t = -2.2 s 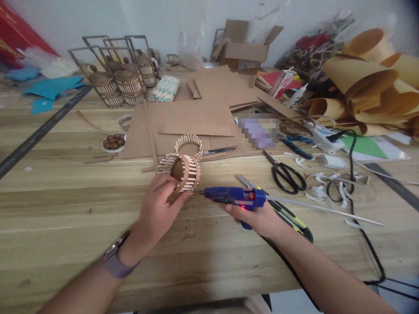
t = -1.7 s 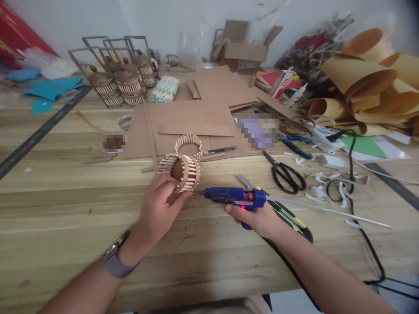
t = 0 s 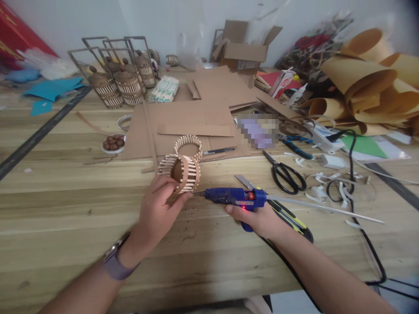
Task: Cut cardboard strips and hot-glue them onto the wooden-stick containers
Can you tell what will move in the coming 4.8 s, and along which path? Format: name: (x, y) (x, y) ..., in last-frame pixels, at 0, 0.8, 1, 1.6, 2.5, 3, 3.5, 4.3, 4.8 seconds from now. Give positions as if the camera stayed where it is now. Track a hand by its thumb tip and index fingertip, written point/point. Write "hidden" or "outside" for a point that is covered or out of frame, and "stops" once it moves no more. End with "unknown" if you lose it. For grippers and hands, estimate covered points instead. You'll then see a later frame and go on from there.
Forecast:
blue hot glue gun: (238, 198) (226, 207) (225, 208) (227, 218) stops
round wooden-stick container: (179, 173) (178, 171) (180, 173) (189, 186) stops
left hand: (185, 188)/(183, 193) (185, 188)/(186, 184) (185, 188)/(183, 188) (190, 200)/(187, 205) (191, 201)/(190, 204) (193, 200)/(193, 200) (192, 197)/(195, 200) (197, 197)/(198, 202) (195, 197)/(198, 199)
right hand: (222, 207)/(222, 208) (220, 223)/(226, 223) (220, 224)/(222, 222) (227, 242)/(224, 231) stops

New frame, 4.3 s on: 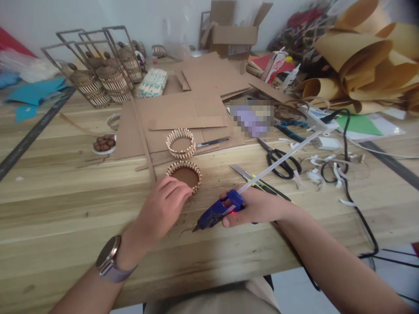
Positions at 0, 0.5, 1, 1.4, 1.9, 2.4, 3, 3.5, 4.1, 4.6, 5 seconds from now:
blue hot glue gun: (223, 208) (222, 208) (222, 208) (233, 186) (241, 176) (244, 170) (238, 172) (247, 166) (248, 164) (245, 165) (243, 166)
round wooden-stick container: (183, 178) (183, 177) (183, 178) (183, 177) (186, 178) (186, 176) (190, 176) (197, 182) (199, 183) stops
left hand: (191, 190)/(192, 194) (190, 191)/(193, 192) (189, 190)/(190, 194) (186, 187)/(185, 188) (181, 182)/(181, 183) (185, 186)/(187, 186) (176, 187)/(189, 180) (180, 188)/(182, 189) (181, 188)/(182, 190) (188, 196)/(192, 188) (195, 203)/(190, 191)
right hand: (221, 229)/(221, 222) (221, 228)/(221, 222) (221, 227)/(220, 221) (222, 202)/(228, 202) (234, 181)/(230, 192) (236, 184)/(232, 184) (230, 182)/(225, 185) (238, 174)/(234, 177) (244, 170)/(237, 174) (240, 172)/(234, 177) (239, 173)/(235, 178)

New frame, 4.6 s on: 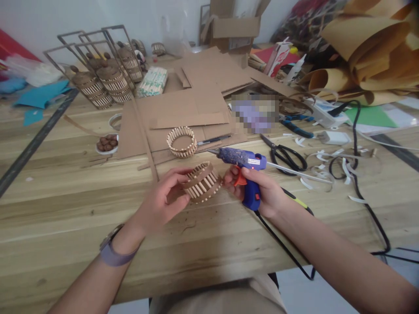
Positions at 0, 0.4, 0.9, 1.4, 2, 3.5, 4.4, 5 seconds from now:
blue hot glue gun: (246, 162) (244, 163) (243, 165) (242, 166) (239, 176) (238, 179) (250, 159) (251, 159)
round wooden-stick container: (202, 183) (201, 183) (201, 185) (201, 185) (192, 178) (195, 184) (214, 192) (208, 189)
left hand: (190, 194)/(193, 187) (196, 201)/(191, 190) (197, 204)/(196, 189) (199, 204)/(201, 185) (193, 187)/(192, 190) (198, 193)/(200, 202) (198, 205)/(203, 208) (191, 203)/(200, 205)
right hand: (241, 169)/(236, 174) (240, 171)/(236, 175) (238, 173)/(235, 178) (237, 175)/(234, 180) (232, 189)/(226, 189) (232, 195)/(226, 194) (246, 164)/(240, 169) (248, 167)/(241, 172)

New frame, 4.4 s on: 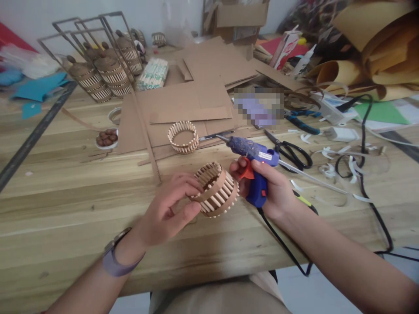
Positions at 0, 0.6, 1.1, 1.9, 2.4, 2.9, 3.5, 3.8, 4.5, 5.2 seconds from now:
blue hot glue gun: (255, 155) (256, 155) (263, 149) (275, 150) (264, 160) (248, 177) (242, 180) (241, 173) (246, 180) (247, 171)
round wooden-stick container: (216, 189) (210, 186) (203, 175) (224, 152) stops
round wooden-stick container: (183, 136) (183, 136) (183, 136) (185, 136) (187, 142) (196, 174) (191, 176) (195, 178) (194, 176) (181, 161)
left hand: (200, 202)/(205, 205) (193, 200)/(202, 201) (192, 190)/(201, 192) (179, 154)/(192, 141) (190, 159)/(185, 158) (209, 182)/(202, 177) (207, 185)/(204, 180) (213, 187)/(208, 181) (208, 185)/(204, 181) (193, 173)/(188, 168)
right hand: (251, 161)/(244, 165) (253, 163)/(245, 168) (260, 155)/(251, 162) (273, 156)/(258, 164) (260, 170)/(245, 174) (228, 188)/(221, 182) (221, 191)/(218, 186) (225, 184)/(218, 183) (226, 189)/(221, 183) (231, 179)/(231, 187)

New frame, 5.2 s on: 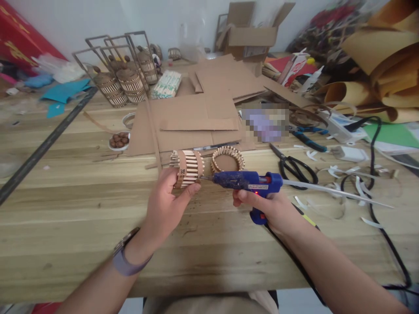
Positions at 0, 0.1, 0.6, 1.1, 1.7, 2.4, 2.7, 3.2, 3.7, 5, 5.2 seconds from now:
blue hot glue gun: (250, 183) (250, 183) (250, 185) (250, 186) (251, 188) (250, 188) (248, 189) (244, 189) (258, 184) (258, 180) (257, 181)
round wooden-stick container: (187, 168) (187, 168) (189, 169) (190, 169) (191, 169) (190, 170) (188, 169) (186, 171) (193, 175) (195, 182) (194, 180)
left hand: (197, 180)/(192, 175) (197, 180)/(193, 175) (198, 181)/(194, 174) (198, 181)/(195, 173) (198, 181)/(195, 173) (198, 180)/(194, 172) (197, 178)/(192, 172) (195, 178)/(190, 174) (196, 186)/(194, 188) (201, 200)/(200, 200) (203, 198)/(200, 197)
right hand: (234, 190)/(233, 198) (235, 191)/(234, 198) (234, 192)/(236, 199) (232, 194)/(243, 208) (229, 195)/(236, 203) (230, 196)/(234, 201) (229, 198)/(228, 199) (228, 198)/(225, 194) (238, 194)/(244, 201) (240, 189)/(240, 196) (239, 189)/(239, 197)

